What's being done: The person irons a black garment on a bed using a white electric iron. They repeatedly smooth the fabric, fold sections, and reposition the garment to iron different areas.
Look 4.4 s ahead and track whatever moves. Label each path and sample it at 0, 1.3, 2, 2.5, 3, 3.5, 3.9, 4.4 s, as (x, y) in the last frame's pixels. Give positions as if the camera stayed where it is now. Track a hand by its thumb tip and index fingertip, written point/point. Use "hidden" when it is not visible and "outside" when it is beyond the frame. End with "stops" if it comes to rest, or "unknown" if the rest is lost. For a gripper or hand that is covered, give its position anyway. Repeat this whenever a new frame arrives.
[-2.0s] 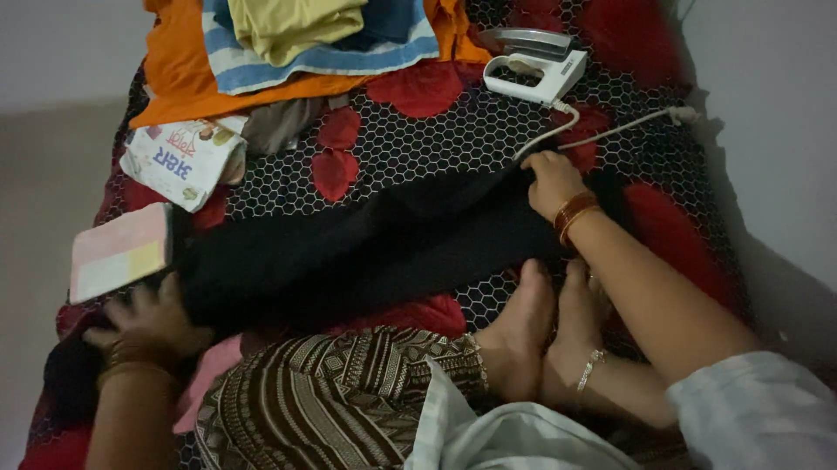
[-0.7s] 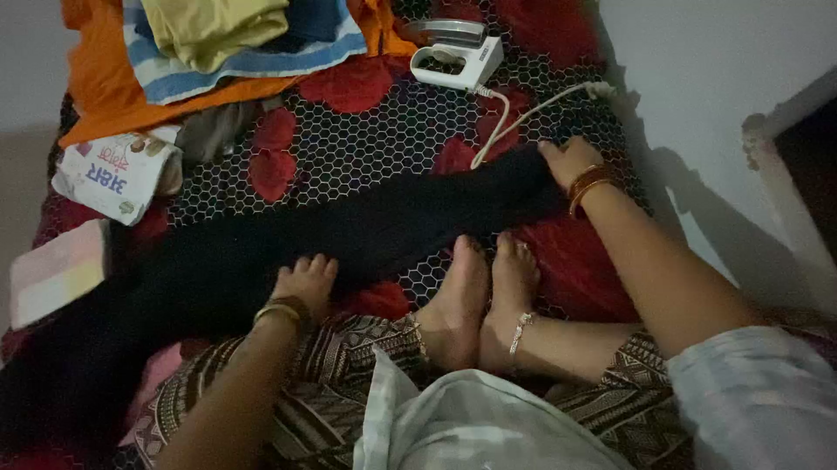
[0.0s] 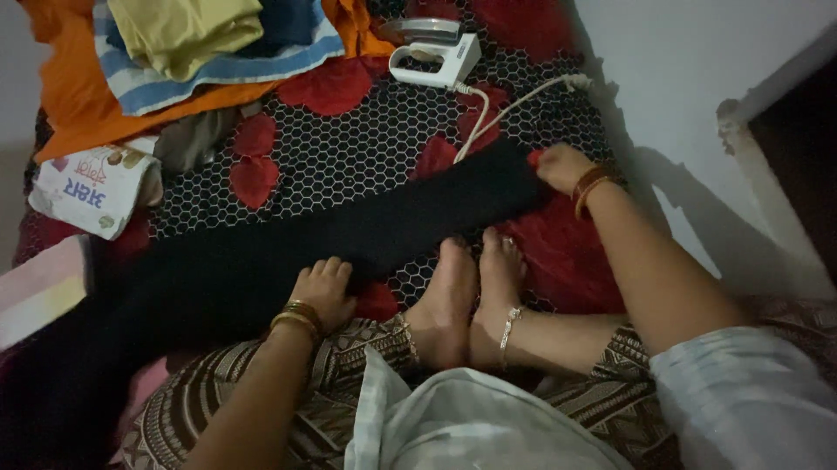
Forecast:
black trousers: (268, 261) (273, 284) (274, 290) (273, 274) (253, 218) (260, 217) (255, 226) (255, 226)
white electric iron: (434, 54) (434, 54) (434, 54) (434, 54) (434, 54) (434, 54) (445, 39) (448, 46)
left hand: (349, 300)/(345, 268) (325, 229)/(308, 215) (315, 211)/(302, 208) (249, 199)/(234, 217) (260, 171)/(233, 158) (312, 227)/(313, 188) (322, 184)/(297, 161) (337, 195)/(309, 168)
right hand: (536, 172)/(541, 170) (512, 125)/(506, 116) (580, 96)/(591, 104) (508, 138)/(528, 140) (475, 109)/(497, 101) (482, 107)/(504, 98) (433, 82)/(427, 70) (444, 53)/(445, 32)

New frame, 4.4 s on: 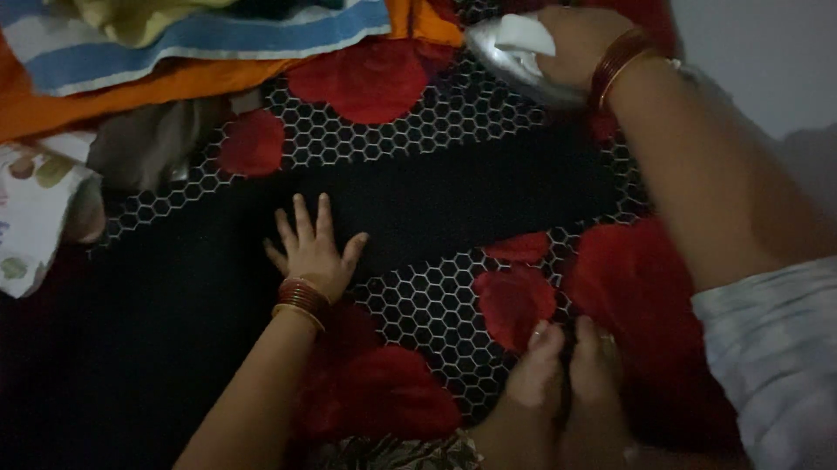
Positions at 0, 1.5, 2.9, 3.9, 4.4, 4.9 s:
white electric iron: (543, 59) (482, 239) (448, 206) (354, 276) (342, 220) (482, 187)
left hand: (364, 239)/(324, 198) (350, 233)/(325, 198) (301, 282)/(292, 241) (267, 224)/(257, 196) (303, 231)/(283, 200) (342, 247)/(314, 209)
right hand: (537, 69)/(539, 37) (482, 244)/(484, 224) (440, 180)/(466, 171) (352, 265)/(364, 253) (342, 203)/(358, 196) (472, 169)/(485, 160)

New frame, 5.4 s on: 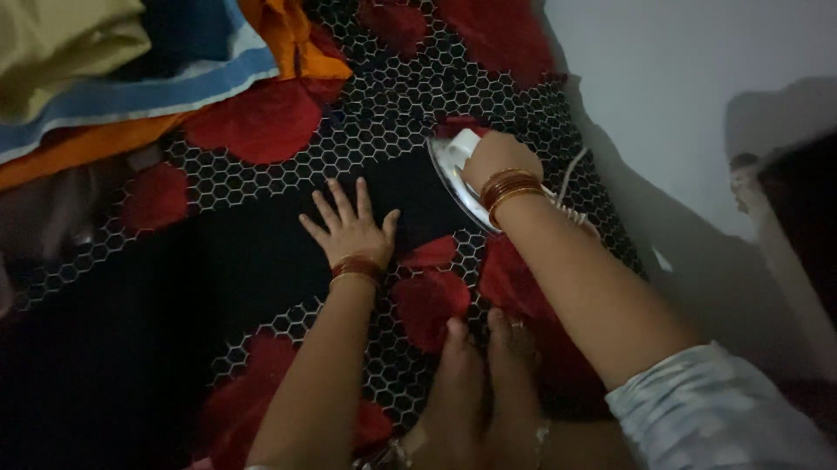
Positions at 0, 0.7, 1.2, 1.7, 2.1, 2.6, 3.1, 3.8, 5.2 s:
black trousers: (177, 300) (177, 300) (177, 300) (182, 314) (179, 321) (307, 349) (323, 300) (312, 317) (281, 274)
white electric iron: (477, 180) (546, 195) (508, 50) (474, 87) (474, 87) (474, 87) (474, 87) (474, 87) (452, 64)
left hand: (396, 210)/(361, 177) (395, 216)/(362, 182) (388, 223)/(359, 187) (393, 235)/(360, 194) (333, 295)/(317, 252) (551, 338)/(539, 263) outside outside (248, 241)/(208, 208)
right hand: (469, 165)/(487, 156) (536, 165)/(552, 175) (449, 72)/(467, 46) (457, 198)/(497, 173) (506, 180)/(513, 168) (647, 172)/(684, 150) (325, 337)/(311, 318) (269, 333)/(272, 321) (428, 109)/(421, 84)

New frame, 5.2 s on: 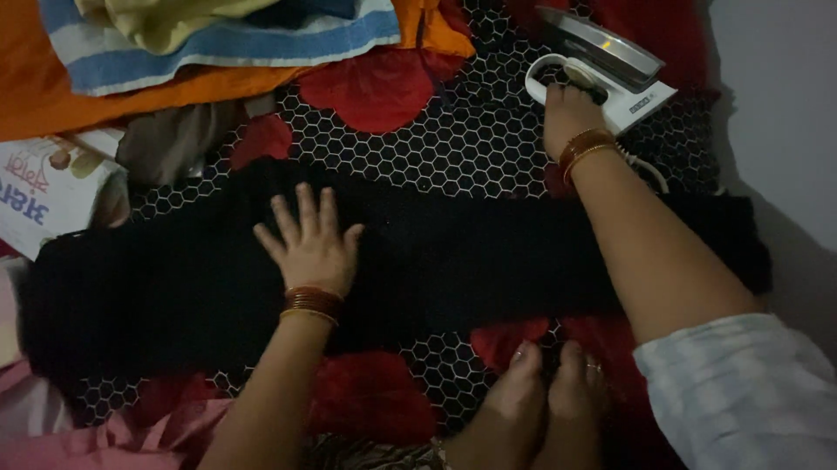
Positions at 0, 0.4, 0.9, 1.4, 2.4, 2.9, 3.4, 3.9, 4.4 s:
white electric iron: (602, 76) (551, 125) (410, 265) (368, 211) (639, 218) (711, 307) (712, 242) (644, 289) (393, 310)
left hand: (359, 225)/(328, 186) (312, 227)/(291, 196) (301, 224)/(281, 195) (285, 233)/(264, 200) (492, 234)/(470, 192) (506, 237)/(483, 195) (546, 248)/(514, 204) (395, 299)/(367, 249) (283, 275)/(242, 254)
right hand: (560, 120)/(558, 91) (539, 117)/(562, 94) (404, 250)/(420, 243) (361, 205)/(374, 189) (639, 202)/(651, 193) (708, 307)/(710, 288) (719, 241)/(718, 227) (634, 285)/(635, 265) (388, 303)/(397, 284)

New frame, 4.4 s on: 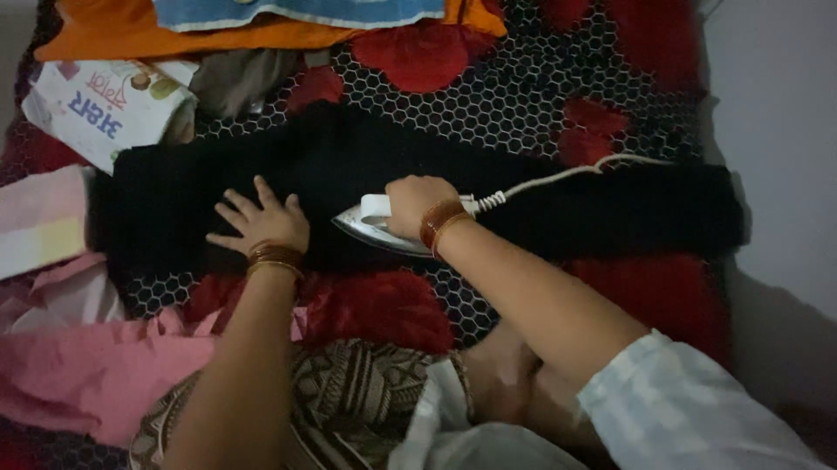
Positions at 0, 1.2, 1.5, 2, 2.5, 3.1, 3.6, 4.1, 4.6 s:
white electric iron: (396, 222) (373, 221) (364, 214) (333, 156) (382, 231) (348, 161) (402, 204) (477, 170) (466, 174)
left hand: (294, 200)/(258, 178) (282, 179)/(280, 166) (279, 175)/(275, 165) (276, 177)/(262, 167) (279, 174)/(266, 157) (288, 179)/(268, 156) (320, 188)/(293, 160) (395, 195)/(365, 167) (391, 199)/(362, 167)
right hand: (390, 222)/(398, 211) (362, 214)/(379, 209) (358, 204)/(368, 199) (324, 149)/(341, 140) (378, 226)/(388, 223) (346, 151)/(352, 149) (392, 189)/(411, 186) (475, 156)/(490, 159) (463, 158)/(478, 156)

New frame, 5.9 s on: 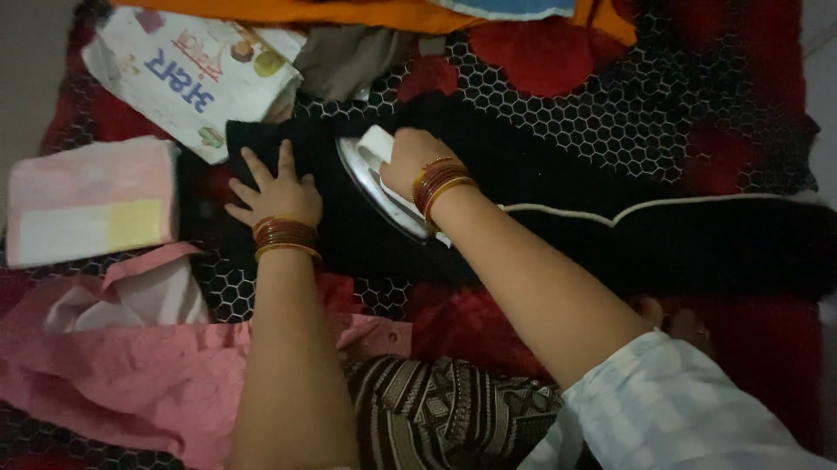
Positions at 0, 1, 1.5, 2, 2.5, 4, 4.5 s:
white electric iron: (392, 180) (329, 185) (342, 239) (376, 240) (467, 157) (661, 226) (755, 212)
left hand: (309, 182)/(281, 144) (250, 206)/(223, 222) (230, 207)/(214, 225) (224, 212)/(210, 229) (222, 213)/(208, 232) (458, 218)/(444, 173) (442, 217)/(430, 174)
right hand: (387, 170)/(396, 161) (326, 179)/(332, 165) (332, 243)/(338, 219) (374, 239)/(377, 222) (476, 145)/(481, 132) (668, 215)/(674, 210) (744, 212)/(753, 199)

